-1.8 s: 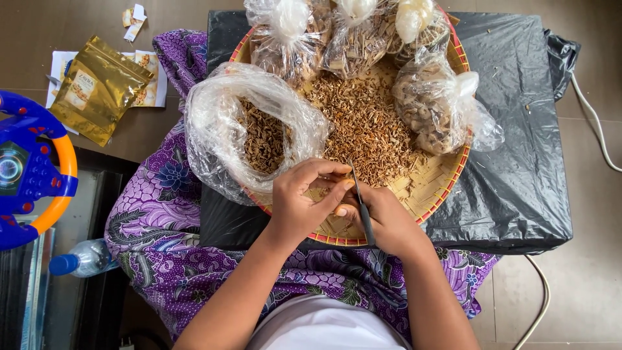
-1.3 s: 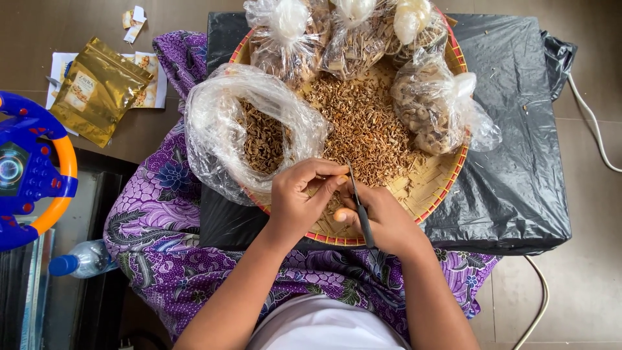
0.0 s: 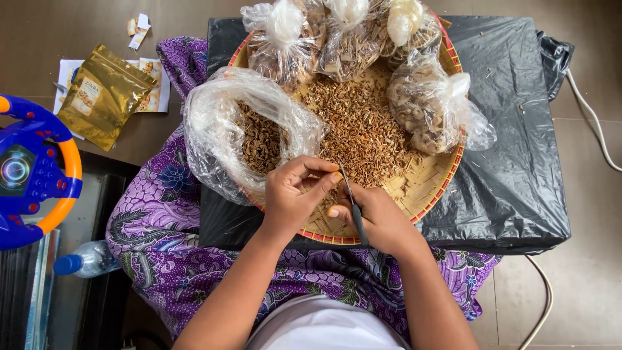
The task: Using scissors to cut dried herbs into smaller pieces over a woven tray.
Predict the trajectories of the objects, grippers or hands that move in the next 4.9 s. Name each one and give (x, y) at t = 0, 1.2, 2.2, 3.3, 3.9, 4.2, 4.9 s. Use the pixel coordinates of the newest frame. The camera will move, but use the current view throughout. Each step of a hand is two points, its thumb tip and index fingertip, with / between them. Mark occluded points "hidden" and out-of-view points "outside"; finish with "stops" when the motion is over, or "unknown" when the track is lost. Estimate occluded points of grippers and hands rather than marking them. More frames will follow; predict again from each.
right hand: (332, 209)/(347, 213) (329, 215)/(349, 214) (326, 224)/(349, 215) (329, 218)/(348, 217) (328, 212)/(345, 219) (326, 226)/(349, 221) (328, 216)/(347, 220)

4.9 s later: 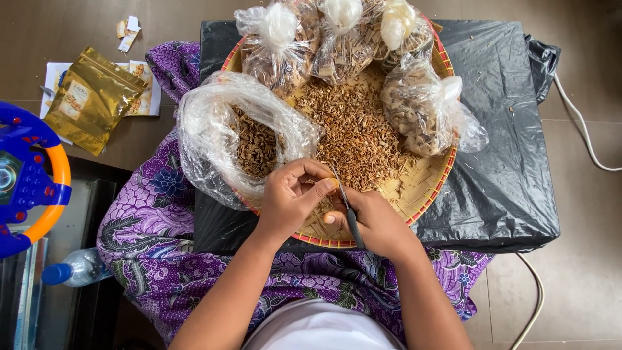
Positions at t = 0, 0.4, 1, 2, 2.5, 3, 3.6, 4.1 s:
small dried herb piece: (334, 180) (334, 181) (335, 180) (337, 173) (336, 175) (336, 176) (340, 168) (343, 164)
left hand: (331, 182)/(330, 181) (332, 182)/(331, 183) (333, 182)/(330, 182) (338, 179)/(334, 161) (335, 177)/(336, 173) (336, 178)/(336, 174) (340, 169)/(338, 170) (344, 168)/(340, 162)
right hand: (325, 217)/(345, 220) (325, 225)/(347, 223) (329, 218)/(345, 221) (328, 213)/(342, 217) (325, 219)/(343, 221) (326, 221)/(341, 220) (330, 216)/(335, 192) (329, 214)/(342, 214)

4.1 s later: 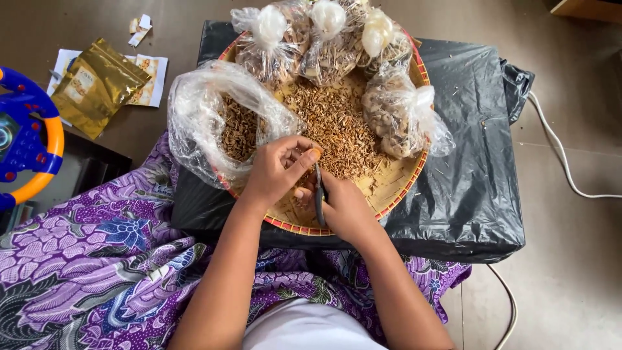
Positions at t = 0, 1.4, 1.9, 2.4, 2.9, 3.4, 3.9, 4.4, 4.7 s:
black-handled scissors: (319, 192) (356, 171) (362, 175) (373, 197) (383, 215) (381, 212) (377, 196) (346, 172) (349, 172)
small dried herb piece: hidden hidden hidden hidden hidden hidden (279, 136) (322, 135) (333, 122)
left hand: (316, 153)/(316, 150) (252, 119)/(246, 125) (240, 129)/(238, 126) (243, 123)/(254, 110) (255, 115)/(256, 105) (257, 124)/(257, 116) (270, 140)/(271, 139) (312, 138)/(321, 136) (330, 124)/(332, 119)
right hand: (300, 195)/(313, 198) (331, 180)/(346, 171) (338, 181)/(350, 171) (351, 182)/(363, 172) (364, 199)/(373, 198) (360, 197)/(368, 197) (357, 182)/(369, 184) (322, 179)/(331, 170) (324, 180)/(335, 167)

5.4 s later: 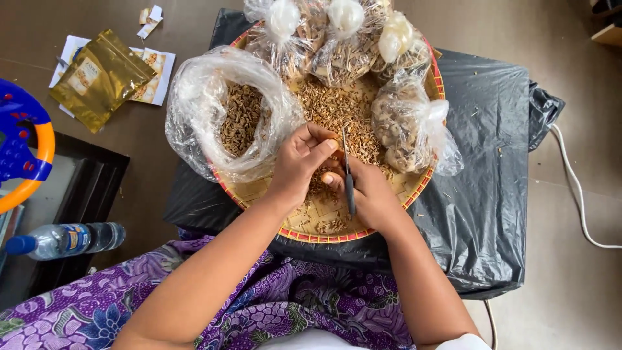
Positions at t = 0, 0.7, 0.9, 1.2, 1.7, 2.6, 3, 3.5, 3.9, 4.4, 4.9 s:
black-handled scissors: (349, 178) (342, 182) (342, 183) (340, 181) (341, 181) (335, 181) stops
small dried herb piece: (336, 142) (331, 143) (331, 143) (329, 145) (330, 143) (320, 146) (324, 147) stops
left hand: (334, 142)/(333, 139) (331, 145)/(328, 140) (330, 147)/(328, 142) (330, 147)/(327, 141) (331, 147)/(328, 141) (319, 147)/(317, 141) (323, 151)/(319, 144) (321, 145)/(316, 141) (324, 143)/(321, 141) stops
right hand: (325, 178)/(339, 188) (320, 186)/(340, 189) (319, 184)/(340, 189) (317, 187)/(338, 186) (317, 188)/(339, 185) (311, 189)/(331, 184) (314, 188)/(330, 186) (319, 186)/(332, 180) (311, 182)/(328, 181) (313, 178)/(328, 180) (306, 186)/(330, 182)

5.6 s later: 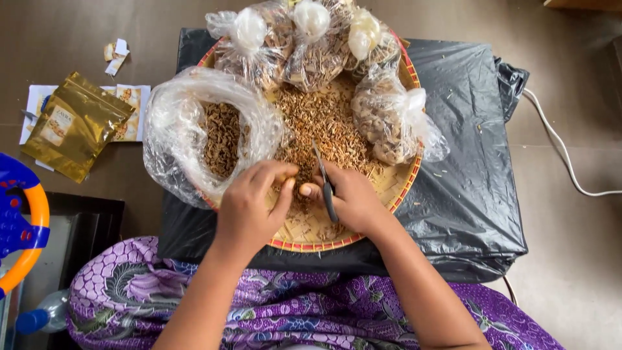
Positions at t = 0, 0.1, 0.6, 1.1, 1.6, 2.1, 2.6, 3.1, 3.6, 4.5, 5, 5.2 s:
black-handled scissors: (326, 186) (324, 185) (325, 186) (318, 192) (313, 198) (317, 191) (322, 191) (324, 197) (331, 195) stops
small dried herb piece: (294, 176) (291, 185) hidden hidden hidden hidden hidden hidden hidden (323, 163) stops
left hand: (288, 180)/(294, 171) (281, 188)/(286, 182) (188, 178)/(179, 165) (184, 177)/(176, 177) (182, 162)/(178, 167) (181, 173)/(182, 176) (183, 179)/(182, 179) (184, 181)/(180, 175) (159, 196)/(135, 160) (321, 166)/(320, 163) stops
right hand: (303, 186)/(319, 190) (302, 192)/(319, 189) (304, 197)/(323, 190) (299, 207)/(317, 194) (299, 205)/(315, 196) (298, 203)/(315, 196) (302, 199)/(319, 196) (305, 203)/(321, 197) (308, 203)/(327, 196) (311, 194)/(322, 191) (309, 200)/(325, 192) (310, 205)/(326, 192)

